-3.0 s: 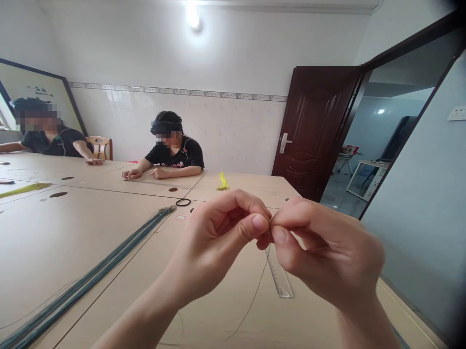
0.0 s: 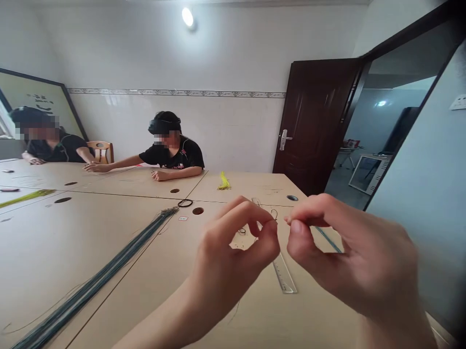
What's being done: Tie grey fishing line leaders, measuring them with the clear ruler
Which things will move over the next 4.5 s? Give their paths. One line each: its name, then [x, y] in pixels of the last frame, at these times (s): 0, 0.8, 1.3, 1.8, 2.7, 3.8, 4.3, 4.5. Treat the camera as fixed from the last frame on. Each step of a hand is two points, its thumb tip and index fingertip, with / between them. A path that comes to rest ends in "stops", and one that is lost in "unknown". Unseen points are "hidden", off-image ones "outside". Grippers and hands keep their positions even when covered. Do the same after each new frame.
grey fishing line leader with hook: [275, 218] [279, 219] [277, 220] [278, 224] [277, 222] [229, 193] [229, 195] [228, 191]
red and black pliers: hidden hidden hidden hidden hidden [253, 219] [267, 212] [274, 208]
left hand: [266, 226]/[270, 238] [270, 222]/[280, 240] [264, 227]/[271, 243] [263, 227]/[272, 245] [261, 223]/[269, 244] [223, 196]/[237, 207] [215, 202]/[223, 217] [220, 197]/[227, 213]
right hand: [294, 221]/[301, 239] [286, 216]/[278, 215] [282, 225]/[283, 231] [285, 217]/[288, 226] [281, 222]/[284, 228] [258, 202]/[259, 206] unknown

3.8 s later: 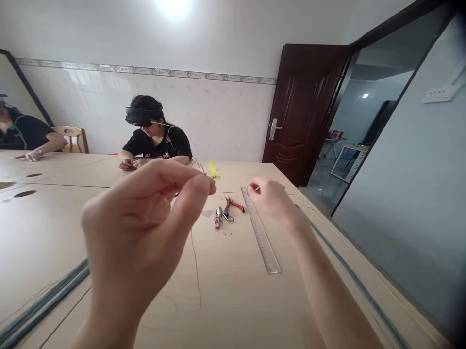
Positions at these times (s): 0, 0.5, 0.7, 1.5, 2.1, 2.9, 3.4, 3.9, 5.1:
grey fishing line leader with hook: [207, 177] [207, 179] [206, 175] [234, 192] [237, 205] [238, 216] [245, 226] [244, 228] [236, 186]
red and black pliers: [233, 206] [248, 197] [255, 193] [281, 178] [275, 203] [272, 208] [276, 215] [275, 216] [258, 202]
left hand: [200, 181]/[216, 193] [191, 189]/[199, 204] [197, 183]/[204, 200] [227, 187]/[233, 216] [234, 198]/[233, 232] [241, 211]/[231, 247] [243, 222]/[229, 254] [243, 224]/[223, 257] unknown

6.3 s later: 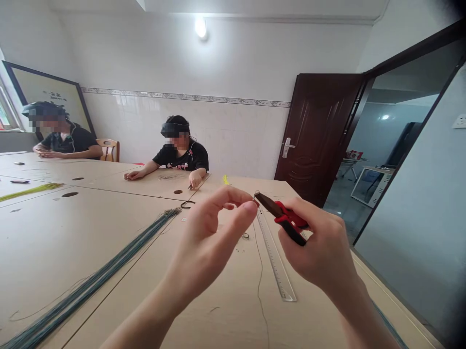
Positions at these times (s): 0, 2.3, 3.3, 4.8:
grey fishing line leader with hook: [256, 200] [267, 214] [288, 234] [289, 235]
red and black pliers: [282, 216] [243, 220] hidden hidden
left hand: [254, 198]/[256, 213] [260, 217]/[264, 232] [278, 237]/[287, 251] [277, 236]/[286, 254]

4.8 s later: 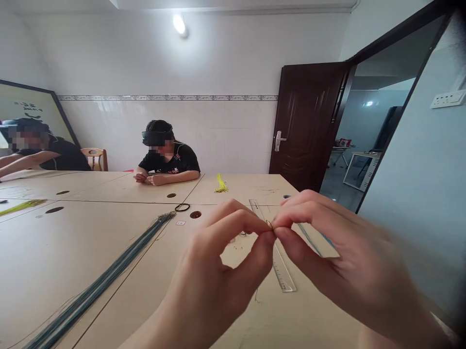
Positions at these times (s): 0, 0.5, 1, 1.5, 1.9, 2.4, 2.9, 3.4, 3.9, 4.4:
right hand: [279, 231]/[279, 236] [273, 235]/[283, 247] [280, 226]/[276, 231] [284, 238]/[279, 243] [278, 239]/[285, 249] [281, 230]/[280, 234] [273, 229]/[274, 235] [275, 229]/[282, 241] [275, 233]/[274, 233] [278, 228]/[281, 238]

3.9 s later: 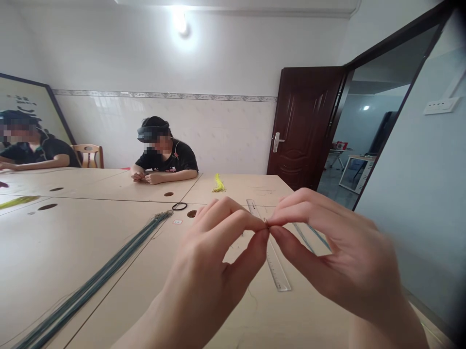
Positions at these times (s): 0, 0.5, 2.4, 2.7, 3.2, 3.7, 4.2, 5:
grey fishing line leader with hook: [267, 225] [272, 228] [254, 216] [237, 206] [229, 195] [241, 213] [240, 209] [262, 223]
clear plastic ruler: [274, 259] [274, 259] [269, 247] [279, 289] [284, 341] [408, 316] hidden hidden
left hand: [256, 230]/[266, 242] [258, 233]/[267, 249] [244, 221]/[245, 231] [228, 215]/[232, 220] [223, 198]/[230, 210] [235, 210]/[240, 238] [224, 214]/[233, 232] [243, 228]/[259, 237]
right hand: [272, 233]/[271, 233] [275, 228]/[278, 237] [258, 244]/[263, 241] [267, 271]/[275, 271] outside [412, 329]/[364, 311] unknown

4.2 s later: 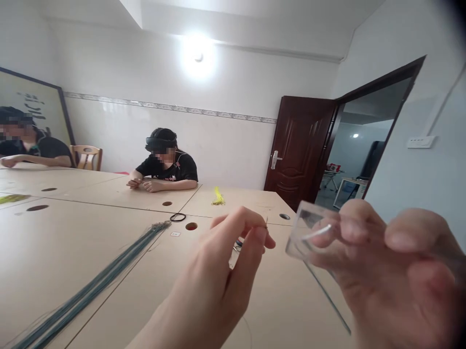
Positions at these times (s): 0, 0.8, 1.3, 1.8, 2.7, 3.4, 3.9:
grey fishing line leader with hook: [267, 227] [288, 242] [291, 242] [294, 244] [269, 226] [248, 212] [263, 232]
clear plastic ruler: [357, 247] [369, 265] [368, 268] [373, 270] [355, 237] [266, 259] [269, 274]
left hand: [252, 231]/[261, 249] [269, 245]/[289, 255] [276, 246]/[295, 260] [280, 255]/[298, 267] [256, 230]/[271, 245] [242, 216]/[245, 229] [257, 230]/[260, 242]
right hand: [412, 251]/[399, 247] [365, 254]/[373, 261] [366, 256]/[374, 265] [376, 261]/[381, 267] [342, 212]/[331, 247] [256, 261]/[259, 266] [257, 238]/[261, 242]

